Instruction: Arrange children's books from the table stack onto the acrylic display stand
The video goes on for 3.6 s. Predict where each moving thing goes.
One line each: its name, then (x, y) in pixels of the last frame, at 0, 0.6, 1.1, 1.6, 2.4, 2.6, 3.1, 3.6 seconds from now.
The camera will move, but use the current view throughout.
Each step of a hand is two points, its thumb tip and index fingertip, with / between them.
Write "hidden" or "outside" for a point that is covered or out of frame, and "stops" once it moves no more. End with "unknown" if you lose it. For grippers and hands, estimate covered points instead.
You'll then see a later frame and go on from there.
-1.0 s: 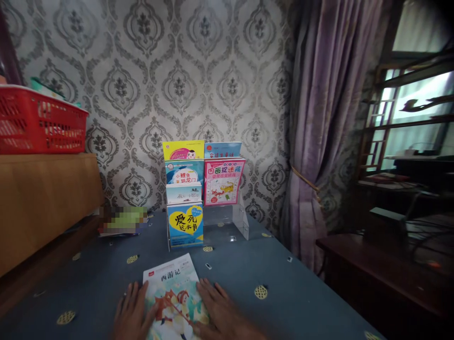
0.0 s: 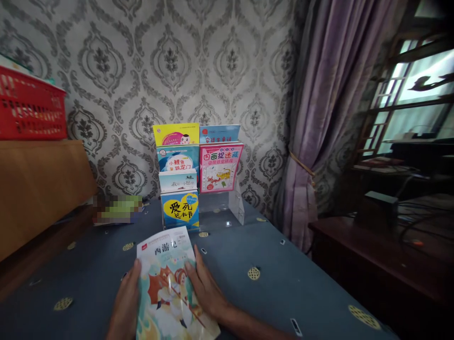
Journey to the West picture book: (171, 285) (186, 268) (190, 270) (188, 271) (190, 271) (190, 272) (191, 270) (203, 259)
right hand: (186, 262)/(188, 249) (213, 254)/(206, 251) (219, 258)/(216, 266) (220, 260)/(218, 270) (216, 269)/(223, 289) (217, 271)/(224, 291) (216, 267)/(218, 287) (224, 255)/(220, 263)

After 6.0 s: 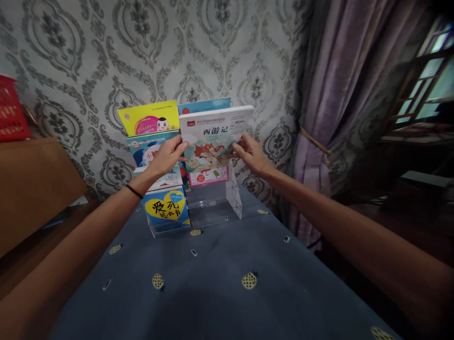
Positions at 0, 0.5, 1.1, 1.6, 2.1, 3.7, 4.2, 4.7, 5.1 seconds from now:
Journey to the West picture book: (212, 141) (209, 142) (209, 153) (209, 156) (208, 156) (201, 158) stops
left hand: (188, 143)/(193, 145) (188, 144)/(186, 149) (181, 140)/(180, 131) (174, 136)/(176, 126) (173, 136)/(175, 130) (106, 245)/(126, 232) (121, 216)/(114, 208) (112, 208)/(114, 216) (117, 211)/(114, 215)
right hand: (232, 144)/(228, 139) (228, 145)/(224, 138) (229, 152)/(228, 150) (230, 158)/(230, 157) (231, 160)/(228, 160) (115, 302)/(105, 310) (122, 304)/(113, 307) (124, 307)/(116, 305) (119, 299)/(111, 304)

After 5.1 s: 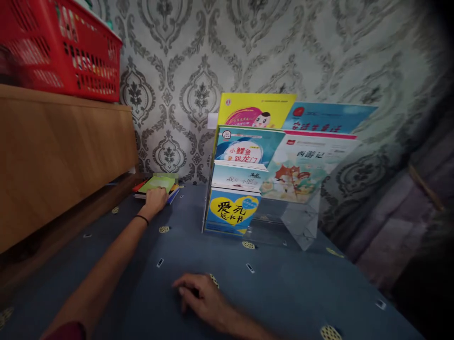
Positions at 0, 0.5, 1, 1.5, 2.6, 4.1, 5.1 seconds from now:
green book with guitar-playing boy on cover: (159, 183) (162, 184) (160, 185) (158, 187) (173, 251) (190, 286) (189, 283)
left hand: (168, 193)/(163, 195) (155, 189)/(152, 187) (155, 191)/(144, 186) (149, 190)/(145, 190) (160, 236)/(161, 224) (176, 261)/(175, 245) (165, 238)/(172, 234)
right hand: (179, 290)/(168, 290) (178, 288)/(170, 293) (178, 287)/(170, 292) (177, 289)/(169, 292) (177, 286)/(171, 271) (187, 303)/(184, 259) (146, 327)/(141, 289)

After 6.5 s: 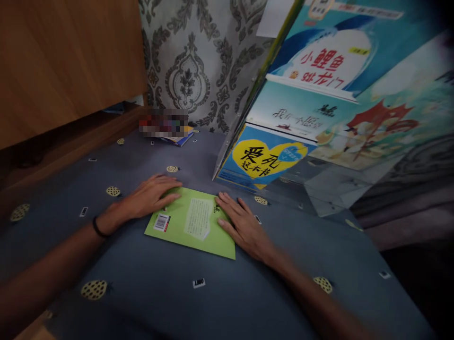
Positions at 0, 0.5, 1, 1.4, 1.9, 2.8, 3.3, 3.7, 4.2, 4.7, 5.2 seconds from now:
green book with guitar-playing boy on cover: (193, 219) (193, 219) (193, 219) (193, 219) (197, 208) (206, 235) (203, 238) stops
left hand: (181, 196)/(184, 187) (202, 257)/(211, 216) (201, 257)/(210, 217) (200, 254)/(206, 219) (204, 232)/(196, 232) (183, 207)/(181, 224) (174, 195)/(184, 191) (170, 191)/(179, 183) (171, 191)/(180, 185) (200, 212)/(203, 198) (224, 230)/(230, 215)
right hand: (217, 220)/(212, 198) (217, 224)/(209, 201) (223, 261)/(210, 230) (225, 225)/(217, 201) (238, 225)/(220, 211) (235, 238)/(221, 221) (229, 224)/(223, 216) (166, 230)/(165, 205) (188, 221)/(186, 198) (235, 199)/(220, 190) (238, 199)/(221, 190)

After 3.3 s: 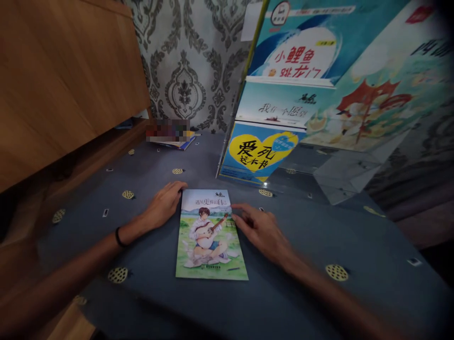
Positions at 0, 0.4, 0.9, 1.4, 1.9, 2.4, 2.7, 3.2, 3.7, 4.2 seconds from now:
left hand: (179, 193)/(188, 190) (175, 190)/(183, 182) (176, 190)/(184, 185) (204, 207)/(206, 194) (227, 221)/(233, 208) (233, 241)/(242, 230) (234, 273)/(250, 259) (212, 230)/(227, 225) (191, 210)/(197, 208) (191, 210)/(196, 207)
right hand: (231, 215)/(226, 209) (174, 224)/(172, 203) (193, 216)/(191, 195) (234, 191)/(222, 186) (236, 191)/(222, 185) (234, 193)/(221, 188) (233, 194)/(221, 190) (235, 200)/(226, 194) (135, 310)/(153, 254) (205, 305)/(220, 259)

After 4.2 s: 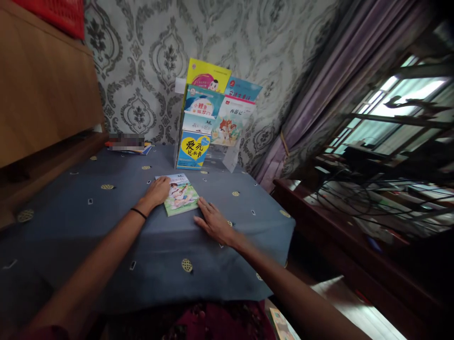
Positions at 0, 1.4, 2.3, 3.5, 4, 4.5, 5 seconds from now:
green book with guitar-playing boy on cover: (178, 194) (178, 194) (178, 194) (178, 194) (185, 192) (190, 182) (191, 179)
left hand: (169, 184)/(171, 184) (174, 200)/(170, 193) (186, 183)/(182, 173) (179, 191)/(170, 181) (174, 177)/(171, 176) unknown
right hand: (192, 218)/(193, 201) (194, 201)/(189, 197) (189, 178)/(183, 172) (188, 183)/(185, 178) (187, 185)/(186, 177) (196, 170)/(191, 171) (197, 168)/(191, 169)

